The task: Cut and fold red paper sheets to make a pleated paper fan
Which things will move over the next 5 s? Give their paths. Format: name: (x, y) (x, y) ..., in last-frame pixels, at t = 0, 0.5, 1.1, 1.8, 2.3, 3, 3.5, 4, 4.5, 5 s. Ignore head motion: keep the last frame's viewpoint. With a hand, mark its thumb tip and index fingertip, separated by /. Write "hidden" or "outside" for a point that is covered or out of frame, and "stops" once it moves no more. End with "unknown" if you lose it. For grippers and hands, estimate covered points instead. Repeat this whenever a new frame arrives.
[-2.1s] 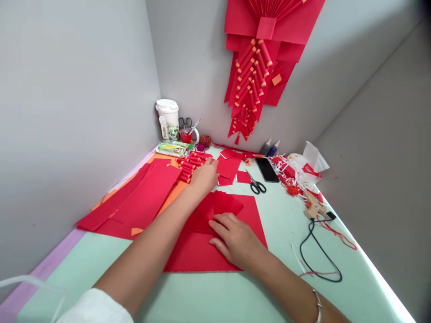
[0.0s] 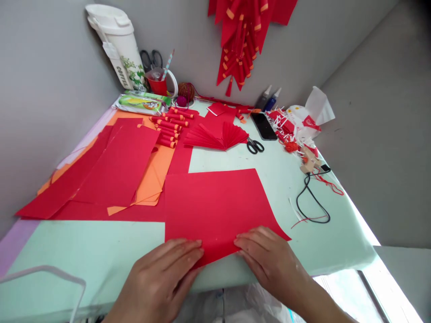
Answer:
rectangular red paper sheet: (217, 212) (218, 205) stops
left hand: (199, 265)/(206, 254) (201, 242)/(197, 238) (197, 234)/(190, 229) unknown
right hand: (244, 250)/(235, 250) (237, 231)/(239, 240) (235, 228)/(235, 230) (232, 228)/(236, 228) (232, 228)/(235, 226) (232, 226)/(239, 227) (231, 225)/(240, 226) (233, 232)/(241, 229) (233, 230)/(247, 232) (234, 229)/(249, 229)

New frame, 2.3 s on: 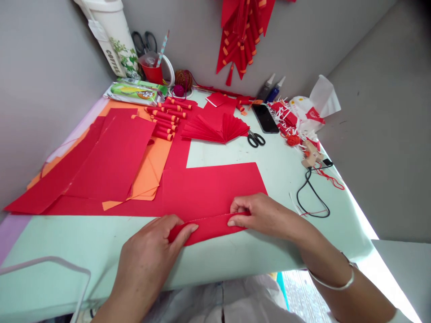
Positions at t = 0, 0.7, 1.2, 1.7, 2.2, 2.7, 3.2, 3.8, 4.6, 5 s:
left hand: (189, 224)/(179, 235) (194, 232)/(181, 232) (190, 228)/(178, 237) (191, 239)/(182, 238) (191, 231)/(178, 244) (188, 228)/(179, 232) (185, 230)/(176, 222) (183, 230)/(173, 217) (172, 242)/(182, 232) (221, 232)/(222, 240)
right hand: (230, 223)/(234, 220) (231, 221)/(238, 221) (230, 220)/(238, 221) (232, 227)/(239, 223) (232, 225)/(246, 226) (232, 224)/(248, 223) (231, 224)/(247, 222) (231, 225)/(248, 221) (231, 225)/(248, 220) (231, 225)/(245, 223)

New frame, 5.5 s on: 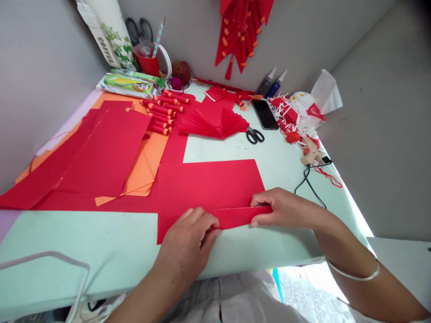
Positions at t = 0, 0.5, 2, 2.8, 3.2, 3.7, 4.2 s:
left hand: (216, 226)/(215, 234) (218, 227)/(212, 230) (226, 240)/(230, 220) (224, 239)/(229, 221) (224, 237)/(230, 220) (225, 237)/(231, 219) (250, 254)/(247, 224)
right hand: (253, 224)/(259, 219) (252, 217)/(259, 217) (259, 213)/(259, 207) (259, 209)/(266, 199) (266, 210)/(267, 203) (272, 233)/(252, 219) (268, 233)/(251, 219)

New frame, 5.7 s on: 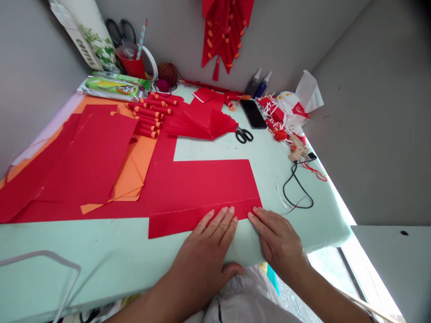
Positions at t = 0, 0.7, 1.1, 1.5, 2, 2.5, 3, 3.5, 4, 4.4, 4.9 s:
left hand: (242, 269)/(238, 223) (240, 277)/(233, 225) (230, 277)/(233, 224) (221, 279)/(225, 225) (207, 281)/(203, 225) (187, 278)/(175, 228) (213, 267)/(219, 232) (219, 265)/(218, 228) (219, 266)/(214, 228) (217, 265)/(213, 230) (219, 271)/(216, 225)
right hand: (264, 229)/(249, 217) (256, 235)/(242, 223) (256, 235)/(242, 222) (257, 235)/(243, 222) (260, 236)/(243, 222) (262, 235)/(245, 222) (262, 229)/(248, 219) (226, 240)/(214, 225) (234, 245)/(220, 225) (265, 230)/(250, 217) (273, 227)/(257, 216)

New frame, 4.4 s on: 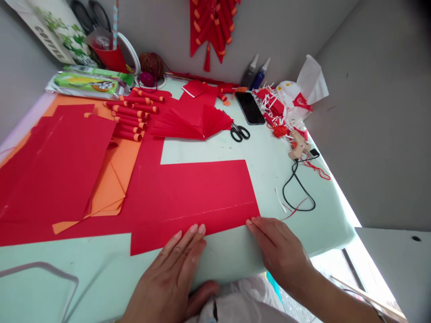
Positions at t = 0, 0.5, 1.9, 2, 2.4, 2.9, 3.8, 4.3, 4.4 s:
pleated red paper fan: (195, 122) (195, 122) (195, 122) (195, 122) (195, 122) (195, 122) (190, 181) (184, 191) (185, 191)
rectangular red paper sheet: (195, 199) (196, 200) (190, 199) (189, 199) (188, 198) (189, 197) (188, 205) (192, 201) (192, 201)
left hand: (210, 280)/(205, 242) (212, 289)/(208, 239) (200, 258)/(198, 228) (199, 258)/(198, 227) (194, 257)/(195, 226) (188, 240)/(195, 220) (180, 241)/(195, 225) (169, 233)/(170, 212) (173, 232)/(173, 210)
right hand: (262, 239)/(246, 225) (272, 235)/(254, 224) (227, 250)/(210, 235) (209, 254)/(197, 237) (241, 242)/(230, 228) (243, 169)/(235, 161) (210, 205)/(201, 196) (203, 219)/(193, 208) (202, 218)/(192, 210)

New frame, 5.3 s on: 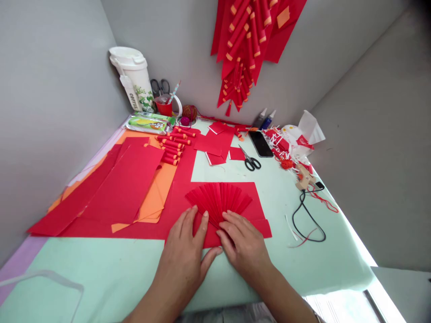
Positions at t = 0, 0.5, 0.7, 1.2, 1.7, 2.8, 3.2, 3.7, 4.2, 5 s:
pleated red paper fan: (218, 201) (219, 202) (218, 202) (217, 201) (219, 201) (217, 201) (216, 202) (209, 205) (206, 200) (210, 144)
left hand: (216, 244)/(208, 217) (215, 245)/(210, 216) (215, 245)/(209, 217) (215, 247)/(209, 218) (216, 247)/(209, 218) (215, 246)/(209, 218) (209, 244)/(204, 213) (202, 250)/(199, 230) (206, 251)/(213, 238) (209, 248)/(215, 234)
right hand: (223, 232)/(217, 226) (236, 238)/(217, 223) (236, 239)/(216, 224) (224, 236)/(215, 225) (229, 237)/(216, 226) (222, 236)/(216, 226) (224, 235)/(216, 226) (224, 225)/(213, 221) (217, 213)/(206, 209) (244, 161)/(244, 152)

